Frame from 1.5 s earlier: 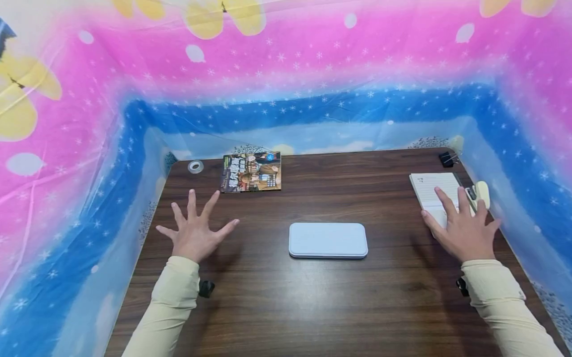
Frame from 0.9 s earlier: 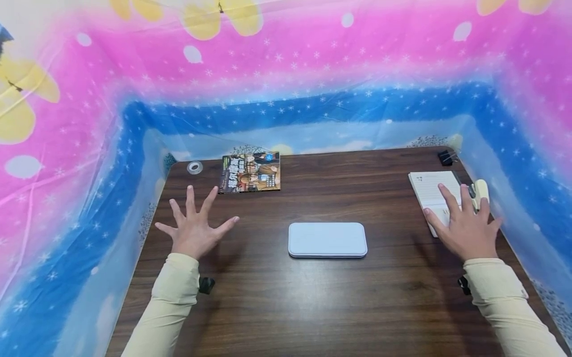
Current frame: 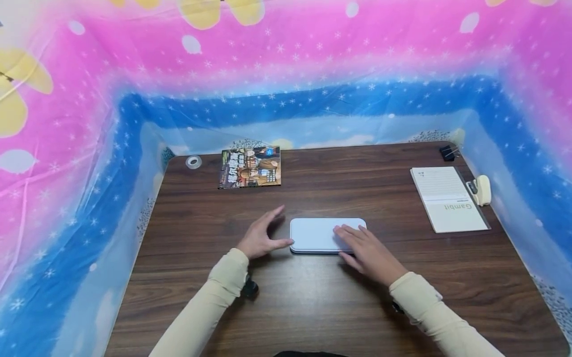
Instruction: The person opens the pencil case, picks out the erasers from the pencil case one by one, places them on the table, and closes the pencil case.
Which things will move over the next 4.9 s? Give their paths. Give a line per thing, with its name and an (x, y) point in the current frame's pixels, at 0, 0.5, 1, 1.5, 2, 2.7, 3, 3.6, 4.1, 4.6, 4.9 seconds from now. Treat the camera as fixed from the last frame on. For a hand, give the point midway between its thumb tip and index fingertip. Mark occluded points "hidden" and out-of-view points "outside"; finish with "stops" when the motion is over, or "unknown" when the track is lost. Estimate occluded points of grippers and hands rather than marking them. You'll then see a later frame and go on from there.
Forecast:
white pencil case: (328, 235) (328, 235) (328, 235) (328, 235) (330, 231) (331, 227) (330, 228) (329, 222) stops
left hand: (282, 221) (297, 231) (297, 231) (296, 230) (290, 225) (293, 222) (290, 221) (288, 221) (292, 223) (294, 227) (294, 227)
right hand: (331, 238) (320, 241) (319, 240) (320, 239) (342, 207) (346, 192) (348, 187) (351, 178) (347, 181) (349, 180) (352, 190)

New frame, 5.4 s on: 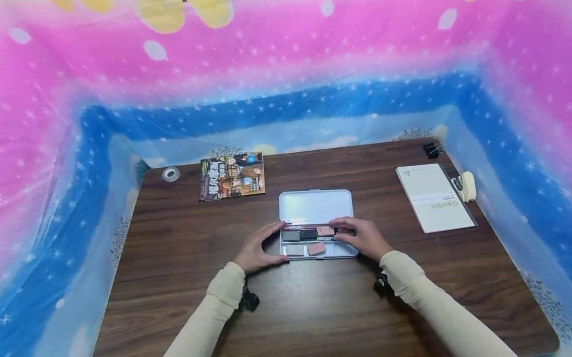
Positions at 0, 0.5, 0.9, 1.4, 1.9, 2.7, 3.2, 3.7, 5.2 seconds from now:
pink eraser: (325, 231) (326, 230) (328, 228) (368, 190) stops
black eraser: (308, 234) (308, 234) (308, 234) (308, 234) (308, 234) (308, 234) (308, 235) (308, 235) (382, 194)
right hand: (325, 228) (324, 226) (328, 221) (364, 189) (363, 191) (341, 199) (307, 230) (305, 232) (379, 193)

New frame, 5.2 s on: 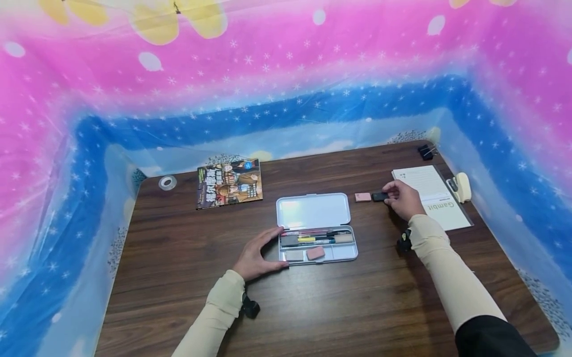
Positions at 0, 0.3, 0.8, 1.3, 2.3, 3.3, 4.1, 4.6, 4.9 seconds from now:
beige eraser: (343, 238) (343, 238) (343, 238) (344, 237) (350, 226) (364, 208) stops
right hand: (376, 195) (375, 195) (351, 212) (340, 236) (348, 222) (361, 206) (325, 231) (313, 248) (313, 250)

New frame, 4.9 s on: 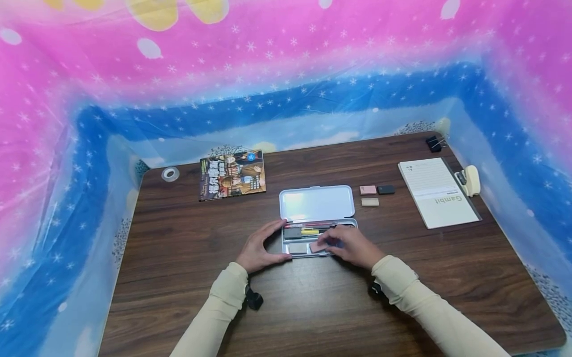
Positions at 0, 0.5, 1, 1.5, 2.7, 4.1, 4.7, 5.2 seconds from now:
pink eraser: (318, 246) (318, 246) (381, 200) (389, 202) stops
dark grey eraser: (292, 233) (292, 233) (292, 233) (292, 233) (292, 233) (351, 213) (372, 214) (372, 214)
right hand: (316, 244) (322, 245) (379, 204) (384, 201) (318, 219) (349, 212) (370, 211) (369, 210)

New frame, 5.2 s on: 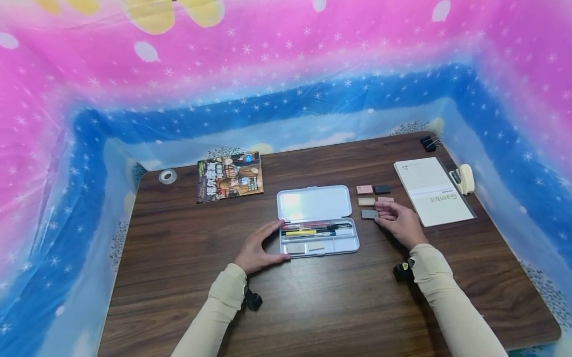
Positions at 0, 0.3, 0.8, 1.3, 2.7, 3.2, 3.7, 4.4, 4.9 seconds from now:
light grey eraser: (295, 248) (295, 248) (295, 248) (296, 247) (389, 215) stops
right hand: (366, 210) (352, 212) (296, 244) (293, 244) (383, 214) (381, 210) (327, 230) (306, 246) (310, 245)

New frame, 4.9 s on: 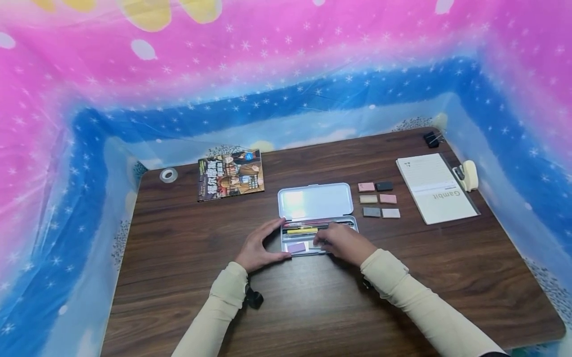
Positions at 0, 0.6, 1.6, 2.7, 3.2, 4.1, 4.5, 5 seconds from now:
white eraser: (316, 245) (343, 227) (393, 226) (393, 227) (393, 227) hidden hidden hidden
purple eraser: (296, 248) (296, 248) (296, 248) (296, 248) (296, 246) (356, 217) (370, 224) (371, 224)
right hand: (312, 244) (342, 227) (387, 222) (296, 241) (291, 245) (350, 218) (365, 222) (365, 222)

